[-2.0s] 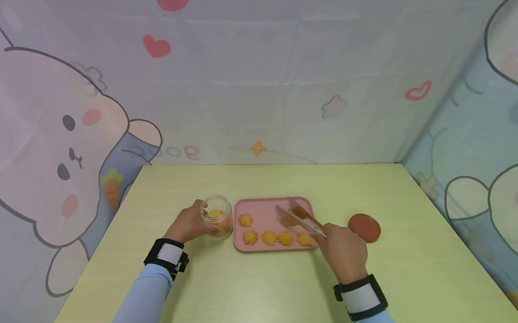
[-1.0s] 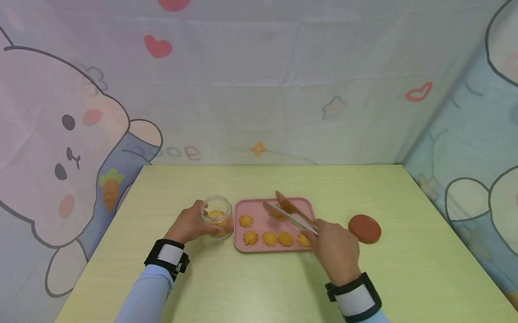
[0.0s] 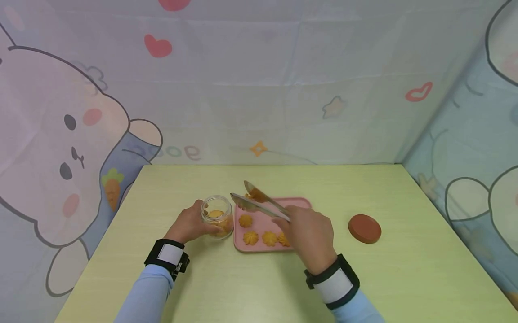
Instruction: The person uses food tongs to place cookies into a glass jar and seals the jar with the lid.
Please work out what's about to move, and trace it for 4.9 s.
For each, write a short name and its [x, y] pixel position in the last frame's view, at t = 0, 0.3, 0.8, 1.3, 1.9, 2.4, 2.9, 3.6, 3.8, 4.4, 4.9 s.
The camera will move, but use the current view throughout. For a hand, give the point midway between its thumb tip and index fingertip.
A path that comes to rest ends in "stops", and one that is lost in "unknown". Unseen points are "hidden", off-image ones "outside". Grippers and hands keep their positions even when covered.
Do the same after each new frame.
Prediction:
metal food tongs: hidden [255, 202] [239, 203] [237, 201] [258, 197] [281, 205] [282, 216] [275, 225] [273, 230] [268, 237] [265, 236]
yellow flower-shaped cookie: hidden [240, 196] [224, 198] [215, 214] stops

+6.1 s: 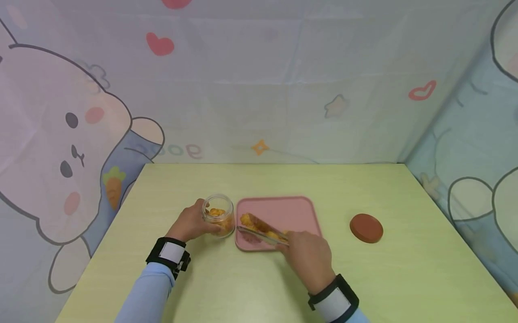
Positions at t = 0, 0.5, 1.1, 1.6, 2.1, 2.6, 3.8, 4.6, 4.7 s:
metal food tongs: [269, 231] [271, 228] [275, 223] [273, 215] [267, 206] [251, 201] [247, 196] [268, 197] [272, 201]
yellow flower-shaped cookie: [254, 229] [256, 224] [259, 217] [258, 211] [250, 201] [233, 197] [218, 213] stops
right hand: [288, 242] [291, 238] [294, 234] [294, 229] [288, 221] [272, 213] [271, 211] [283, 208] [289, 215]

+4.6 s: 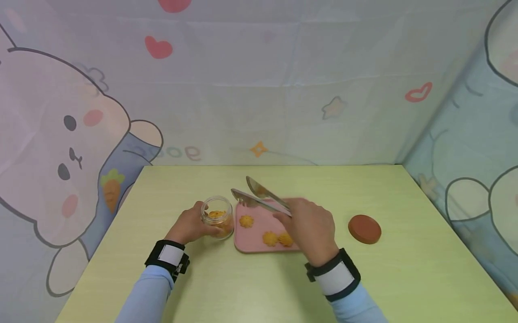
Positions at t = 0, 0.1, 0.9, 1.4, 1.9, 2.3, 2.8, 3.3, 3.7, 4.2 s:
metal food tongs: [266, 198] [270, 202] [284, 225] [287, 234] [285, 236] [284, 236] [283, 234] [284, 233] [285, 228] [286, 225]
yellow flower-shaped cookie: [270, 239] [270, 239] [270, 239] [270, 239] [270, 239] [271, 236] [271, 232] [270, 230] [270, 226] [272, 221]
right hand: [281, 209] [288, 217] [304, 237] [305, 242] [304, 245] [303, 245] [301, 243] [302, 242] [304, 239] [305, 236]

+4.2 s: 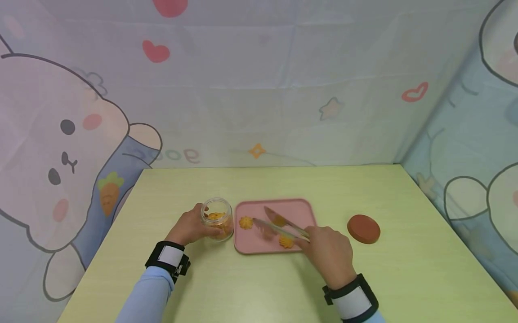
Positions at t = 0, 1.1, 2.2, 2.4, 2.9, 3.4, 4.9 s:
metal food tongs: [286, 226] [273, 204] [230, 194] [234, 191] [249, 191] [260, 194] [268, 217]
yellow flower-shaped cookie: [271, 223] [256, 202] [216, 201] [213, 212] stops
right hand: [305, 237] [292, 218] [254, 206] [258, 205] [272, 205] [281, 208] [288, 229]

